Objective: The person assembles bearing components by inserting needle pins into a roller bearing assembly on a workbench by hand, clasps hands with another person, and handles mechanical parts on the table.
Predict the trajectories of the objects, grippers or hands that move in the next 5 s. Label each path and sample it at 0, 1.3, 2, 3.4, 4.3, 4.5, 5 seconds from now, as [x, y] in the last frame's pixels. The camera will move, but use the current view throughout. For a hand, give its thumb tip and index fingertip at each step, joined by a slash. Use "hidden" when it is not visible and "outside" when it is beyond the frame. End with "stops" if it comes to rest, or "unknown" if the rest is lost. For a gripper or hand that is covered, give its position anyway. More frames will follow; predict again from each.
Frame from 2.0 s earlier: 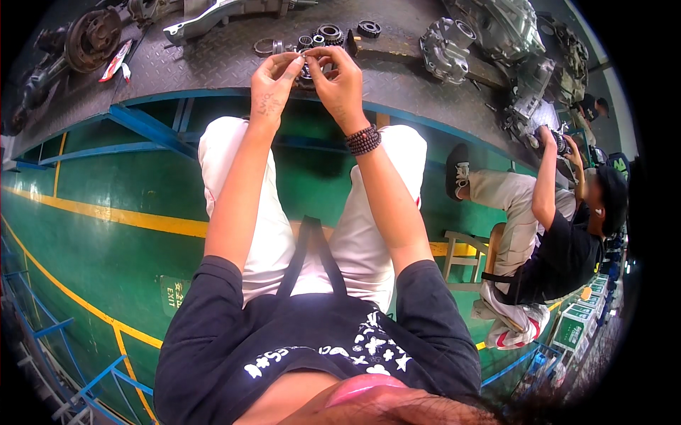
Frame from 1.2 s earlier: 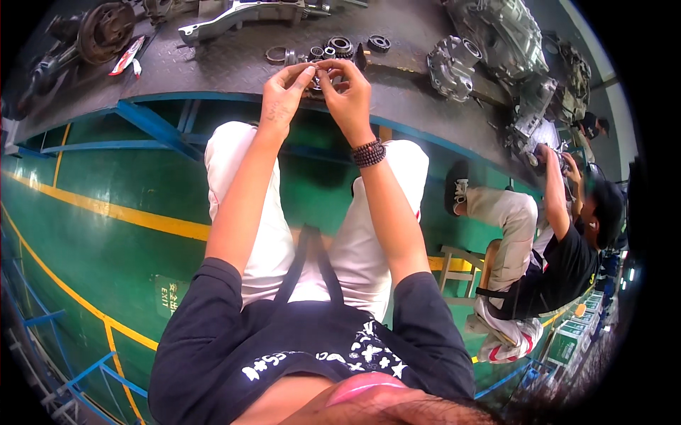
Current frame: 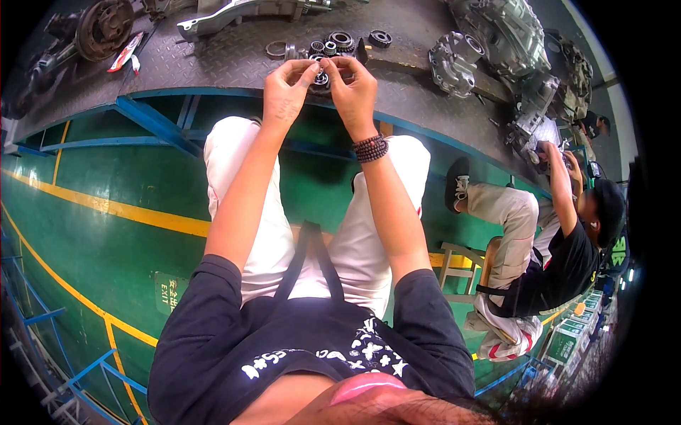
small metal needle pins: [319, 61] [323, 60] [329, 83] [309, 66] stops
left hand: [318, 64]/[316, 61] [322, 67]/[320, 59] [324, 84]/[328, 74] [305, 68]/[300, 55] [301, 67]/[300, 58] stops
right hand: [327, 60]/[330, 60] [328, 57]/[324, 73] [327, 74]/[325, 89] [317, 65]/[315, 75] [315, 62]/[312, 78] [315, 63]/[313, 76] [313, 65]/[319, 64]

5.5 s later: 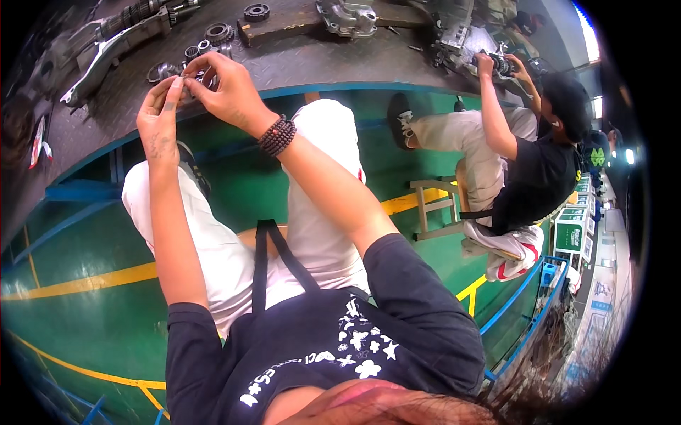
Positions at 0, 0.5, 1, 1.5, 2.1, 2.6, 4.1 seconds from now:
left hand: [178, 79]/[176, 74] [181, 77]/[180, 74] [180, 79]/[178, 75] [180, 78]/[181, 75] [178, 79]/[177, 76] [186, 76]/[187, 74] [192, 78]/[187, 73]
right hand: [188, 79]/[192, 69] [189, 79]/[192, 69] [189, 80]/[192, 70] [189, 80]/[190, 73] [188, 82]/[191, 76] [194, 73]/[196, 78] [196, 65]/[198, 77]

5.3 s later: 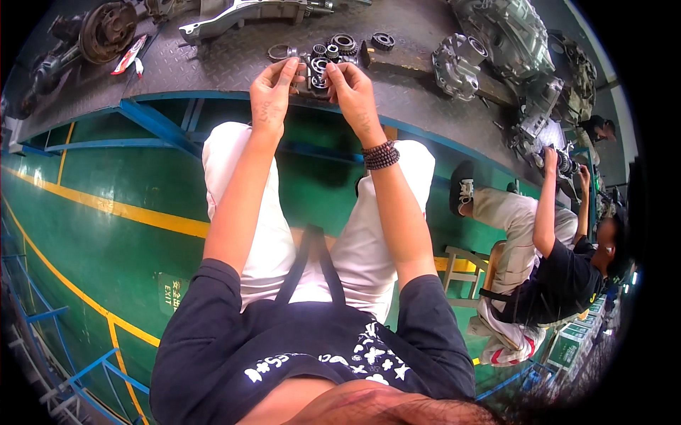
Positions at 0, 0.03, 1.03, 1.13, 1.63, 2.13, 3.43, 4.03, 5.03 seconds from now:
small metal needle pins: [329, 64] [329, 64] [312, 68] [312, 68] [315, 68] [340, 58] [324, 82] [327, 81] [330, 79]
left hand: [297, 59]/[300, 59] [296, 59]/[299, 58] [308, 66]/[311, 64] [307, 66]/[310, 64] [310, 70]/[308, 64] [313, 71]/[309, 63] [318, 84]/[313, 80] stops
right hand: [329, 64]/[325, 75] [330, 64]/[326, 74] [319, 72]/[324, 59] [318, 72]/[324, 57] [319, 73]/[320, 65] [343, 60]/[343, 55] [332, 77]/[339, 75] [331, 79]/[338, 78] [331, 77]/[344, 72]

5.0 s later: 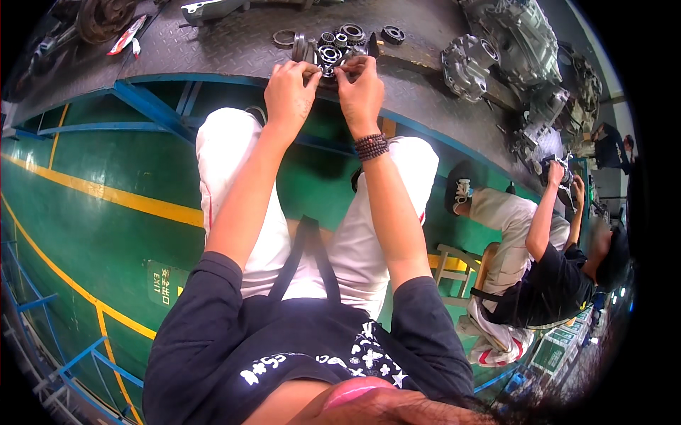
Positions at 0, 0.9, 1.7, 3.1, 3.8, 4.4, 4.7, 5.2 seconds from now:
small metal needle pins: [336, 68] hidden hidden [282, 187] [278, 182] [298, 182] [298, 178] [291, 183]
left hand: [319, 71]/[313, 68] [316, 71]/[310, 69] [260, 78]/[259, 79] [279, 187]/[281, 186] [273, 181]/[278, 177] [293, 181]/[294, 181] [296, 181]/[295, 179] [288, 188]/[286, 184]
right hand: [337, 66]/[352, 61] [337, 71]/[352, 68] [360, 73]/[367, 72] [291, 187]/[292, 180] [288, 187]/[286, 176] [303, 182]/[305, 177] [303, 179]/[304, 175] [298, 183]/[295, 176]

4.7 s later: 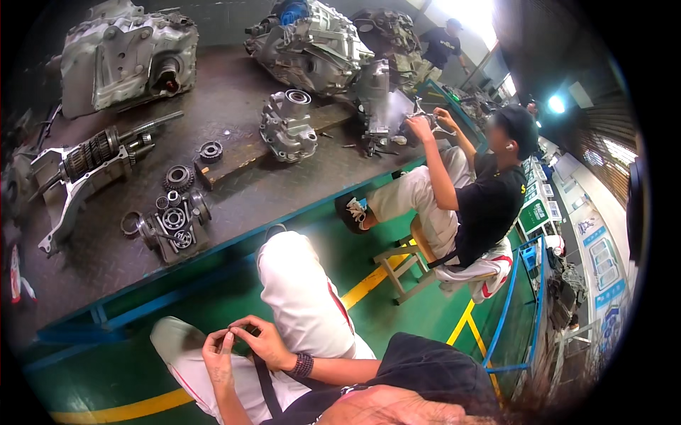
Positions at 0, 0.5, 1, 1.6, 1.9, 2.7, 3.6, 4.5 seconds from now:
small metal needle pins: [230, 329] [229, 338] [228, 334] [224, 345] [221, 347] [223, 346] [224, 350] hidden
left hand: [230, 333]/[228, 330] [230, 341]/[226, 339] [226, 336]/[226, 333] [227, 346]/[222, 344] [222, 348]/[217, 346] [224, 349]/[221, 347] [223, 352]/[221, 352] [161, 302]/[146, 286]
right hand: [235, 328]/[232, 324] [233, 336]/[227, 331] [236, 335]/[230, 328] [231, 343]/[227, 338] [228, 347]/[223, 342] [229, 343]/[225, 339] [228, 349]/[227, 344] [157, 292]/[160, 281]

